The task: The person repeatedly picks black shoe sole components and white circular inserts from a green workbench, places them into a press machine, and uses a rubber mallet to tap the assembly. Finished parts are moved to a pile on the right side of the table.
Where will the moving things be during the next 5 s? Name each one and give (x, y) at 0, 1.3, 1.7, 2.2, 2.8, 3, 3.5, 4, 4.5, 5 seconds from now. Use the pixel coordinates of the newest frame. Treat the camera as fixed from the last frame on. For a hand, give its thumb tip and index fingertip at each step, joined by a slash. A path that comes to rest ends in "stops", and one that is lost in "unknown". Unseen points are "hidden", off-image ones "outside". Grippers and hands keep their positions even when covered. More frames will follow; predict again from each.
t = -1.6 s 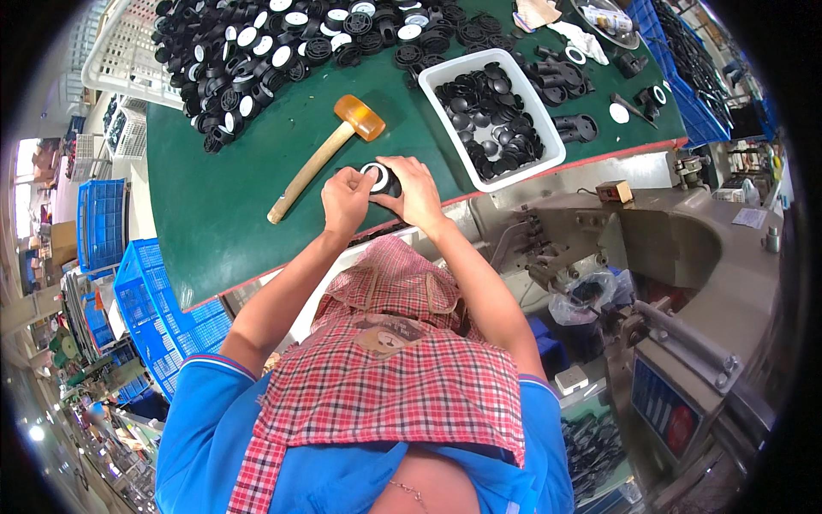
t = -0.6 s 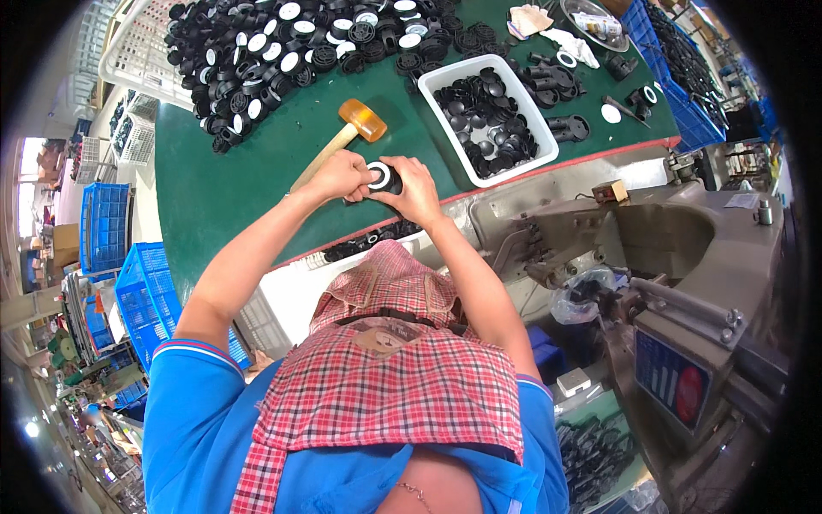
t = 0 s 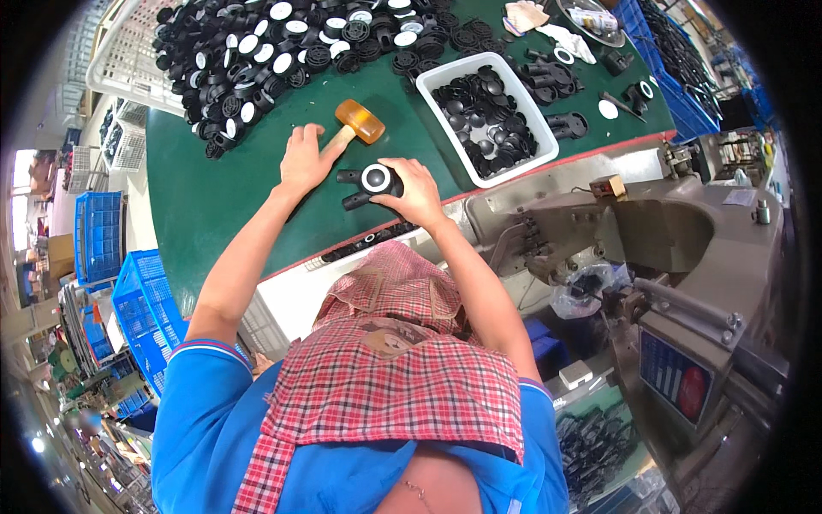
black two-pronged housing with white ring: (371, 184) (436, 254) hidden hidden hidden hidden hidden hidden hidden hidden
black two-pronged plastic housing: hidden hidden hidden (524, 434) (466, 279) (461, 296) (483, 299) (517, 289) (530, 329) (563, 293)
round white-faced insert: hidden hidden hidden hidden hidden hidden (252, 103) (517, 285) (535, 318) (572, 285)
left hand: (348, 150)/(327, 143) (345, 152)/(336, 150) (405, 204)/(405, 182) (470, 319)/(485, 308) (445, 280)/(450, 270) (437, 300)/(444, 290) (270, 107)/(259, 94) (511, 302)/(524, 255) (528, 321)/(537, 285) (569, 277)/(578, 264)
right hand: (377, 201)/(384, 164) (427, 260)/(439, 253) (529, 377)/(542, 377) (523, 434)/(528, 437) (509, 268)/(476, 251) (507, 262)/(466, 267) (528, 269)/(489, 273) (559, 276)/(526, 261) (566, 300)/(531, 286) (563, 296)/(574, 285)

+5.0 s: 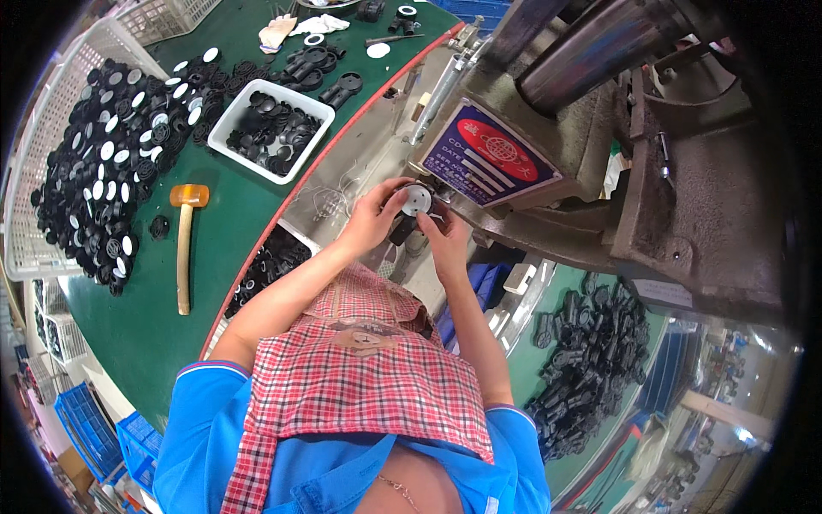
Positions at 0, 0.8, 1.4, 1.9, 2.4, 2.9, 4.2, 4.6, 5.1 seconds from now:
black two-pronged plastic housing: (410, 212) (413, 209) (395, 205) (222, 237) (222, 237) (222, 237) (232, 227) (232, 227) (221, 236)
round white-faced insert: (415, 200) (422, 197) (407, 191) (224, 226) stops
small black round cap: hidden hidden hidden hidden hidden (259, 187) (231, 229) stops
left hand: (406, 196)/(409, 181) (393, 215)/(389, 207) (373, 210)/(376, 200) (218, 228)/(206, 221) (283, 153)/(284, 148) (265, 191)/(264, 181) (229, 227)/(226, 227) (232, 224)/(221, 223) (199, 225)/(186, 221)
right hand: (420, 216)/(429, 201) (439, 211)/(433, 203) (452, 201)/(458, 197) (459, 197)/(466, 196) (426, 202)/(426, 201) (426, 202)/(426, 205) (236, 247)/(233, 213) stops

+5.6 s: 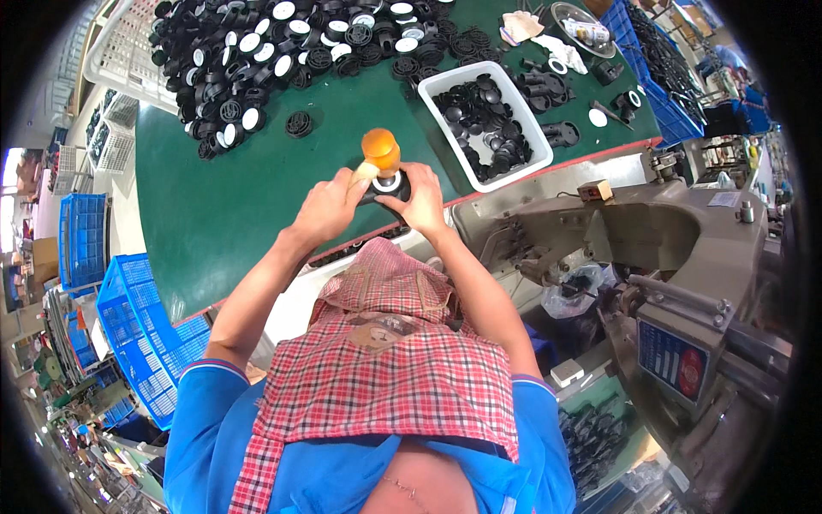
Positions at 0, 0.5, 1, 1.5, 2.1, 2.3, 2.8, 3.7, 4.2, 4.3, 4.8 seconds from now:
rubber mallet with wooden handle: (356, 184) (338, 151) (337, 138) (334, 160) stops
round white-faced insert with ribbed black back: (299, 123) (299, 123) (299, 123) (299, 123) (299, 123) (299, 123) (299, 123) (493, 306) (512, 337) (511, 338) (509, 298)
black two-pronged plastic housing: hidden hidden hidden hidden (537, 416) (481, 353) (414, 309) (511, 312) (525, 340) (524, 341) (509, 317)
left hand: (362, 180)/(349, 182) (354, 151)/(338, 146) (347, 142)/(340, 127) (439, 248)/(450, 234) (478, 371)/(477, 368) (479, 337)/(491, 329) (387, 272)/(400, 243) (500, 326)/(517, 269) (519, 340)/(530, 292) (520, 342)/(534, 294) (515, 287)/(515, 281)
right hand: (382, 195)/(397, 163) (389, 206)/(406, 177) (393, 261)/(398, 246) (524, 450)/(538, 451) (524, 410)/(554, 410) (448, 377)/(483, 355) (459, 263)/(428, 277) (545, 294)/(512, 283) (558, 305)/(514, 299) (554, 303)/(508, 299) (542, 288)/(518, 277)

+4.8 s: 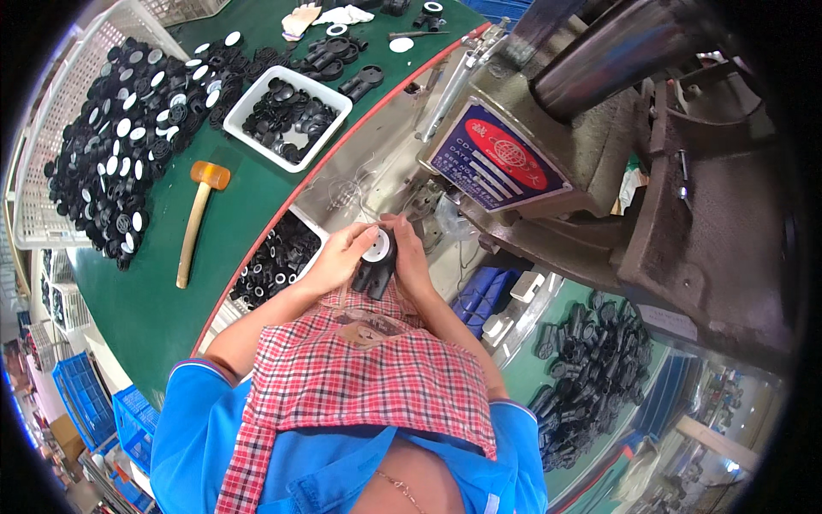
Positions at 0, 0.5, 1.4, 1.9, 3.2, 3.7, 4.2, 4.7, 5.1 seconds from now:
round white-faced insert with ribbed black back: (375, 244) (430, 197) (437, 197) (445, 195) (228, 218) stops
black two-pronged plastic housing: (376, 261) (420, 210) (423, 210) (427, 204) (228, 232) stops
small black round cap: hidden hidden hidden hidden (292, 122) (356, 199) (373, 212) (364, 200) (338, 181)
tiny dark washer: hidden hidden hidden hidden hidden (435, 217) (395, 225) (387, 213) (364, 191)
left hand: (374, 232)/(381, 227) (428, 177)/(433, 177) (408, 211)/(406, 203) (410, 206)/(411, 200) (303, 125)/(293, 121) (353, 199)/(364, 201) (372, 208)/(384, 214) (360, 198)/(368, 203) (331, 178)/(346, 183)
right hand: (402, 217)/(380, 222) (434, 206)/(441, 196) (460, 214)/(449, 208) (467, 208)/(474, 210) (469, 202)/(465, 202) (444, 218)/(437, 210) (402, 224)/(399, 220) (439, 221)/(435, 220) (467, 202)/(473, 192)

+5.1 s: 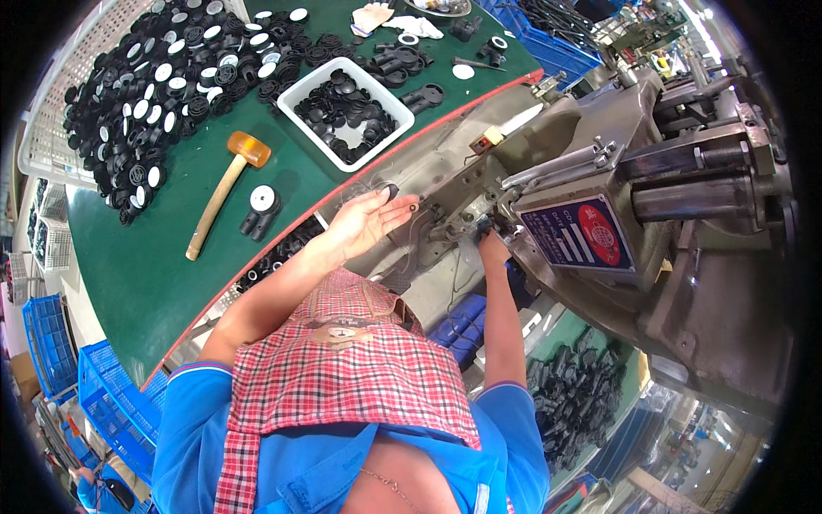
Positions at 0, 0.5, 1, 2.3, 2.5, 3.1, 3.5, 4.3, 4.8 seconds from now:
rubber mallet with wooden handle: (221, 191) (221, 191) (221, 191) (221, 191) (221, 191) (221, 191) (221, 191) (224, 186) (207, 219)
small black round cap: (389, 191) (389, 188) (394, 189) (398, 197) (382, 208) (265, 197) stops
left hand: (384, 187)/(396, 195) (383, 184)/(401, 188) (387, 185)/(399, 191) (395, 197)/(402, 199) (379, 209)/(384, 203) (266, 195)/(264, 202) (265, 202)/(262, 214) (238, 180)/(225, 172) (214, 215)/(217, 222)
right hand: (483, 233)/(491, 226) (484, 236)/(495, 233) (488, 234)/(500, 229) (474, 229)/(476, 227) (467, 233)/(473, 230) (274, 215)/(274, 175) (264, 223)/(272, 188) stops

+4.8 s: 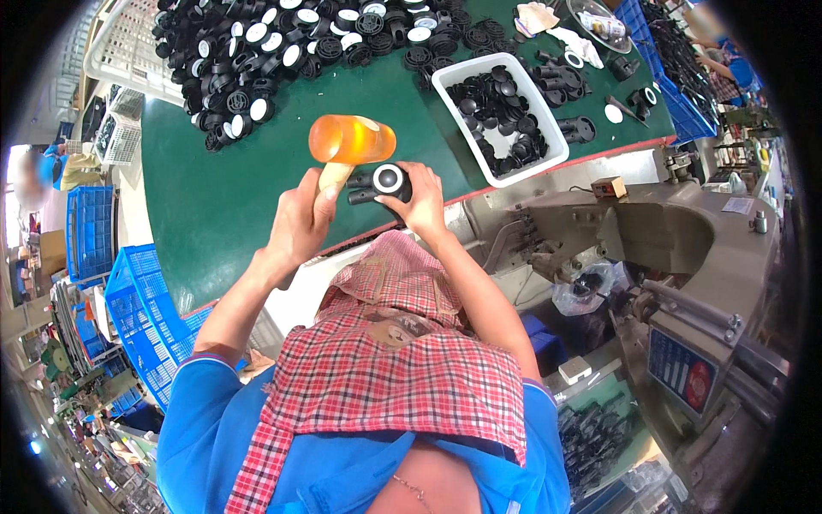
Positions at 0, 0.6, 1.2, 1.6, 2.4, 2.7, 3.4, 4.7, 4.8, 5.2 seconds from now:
rubber mallet with wooden handle: (326, 190) (336, 155) (351, 161) stops
round white-faced insert with ribbed black back: (388, 179) (388, 179) (430, 260) hidden hidden hidden hidden hidden hidden hidden
black two-pronged plastic housing: (381, 186) (380, 186) (417, 266) (381, 229) hidden hidden hidden hidden hidden hidden
small black round cap: (388, 179) (389, 178) (425, 256) hidden hidden hidden hidden hidden hidden hidden
black two-pronged plastic housing: hidden hidden hidden hidden (522, 408) (502, 338) (455, 284) (514, 315) (512, 317) (519, 292)
round white-faced insert: hidden hidden hidden hidden hidden hidden hidden (526, 303) (525, 305) (526, 282)
left hand: (334, 187)/(331, 191) (353, 153)/(333, 157) (408, 240)/(409, 251) (385, 216)/(384, 218) (461, 311)/(463, 307) (481, 331)/(481, 330) (332, 100)/(326, 77) (511, 318)/(531, 302) (510, 322)/(529, 305) (521, 280)/(519, 269)
right hand: (382, 199)/(398, 166) (383, 198)/(401, 167) (424, 283)/(443, 260) (521, 423)/(531, 430) (516, 415)/(541, 404) (500, 354)/(524, 316) (506, 249)/(461, 252) (557, 280)/(519, 275) (558, 281)/(519, 277) (560, 284)/(539, 265)

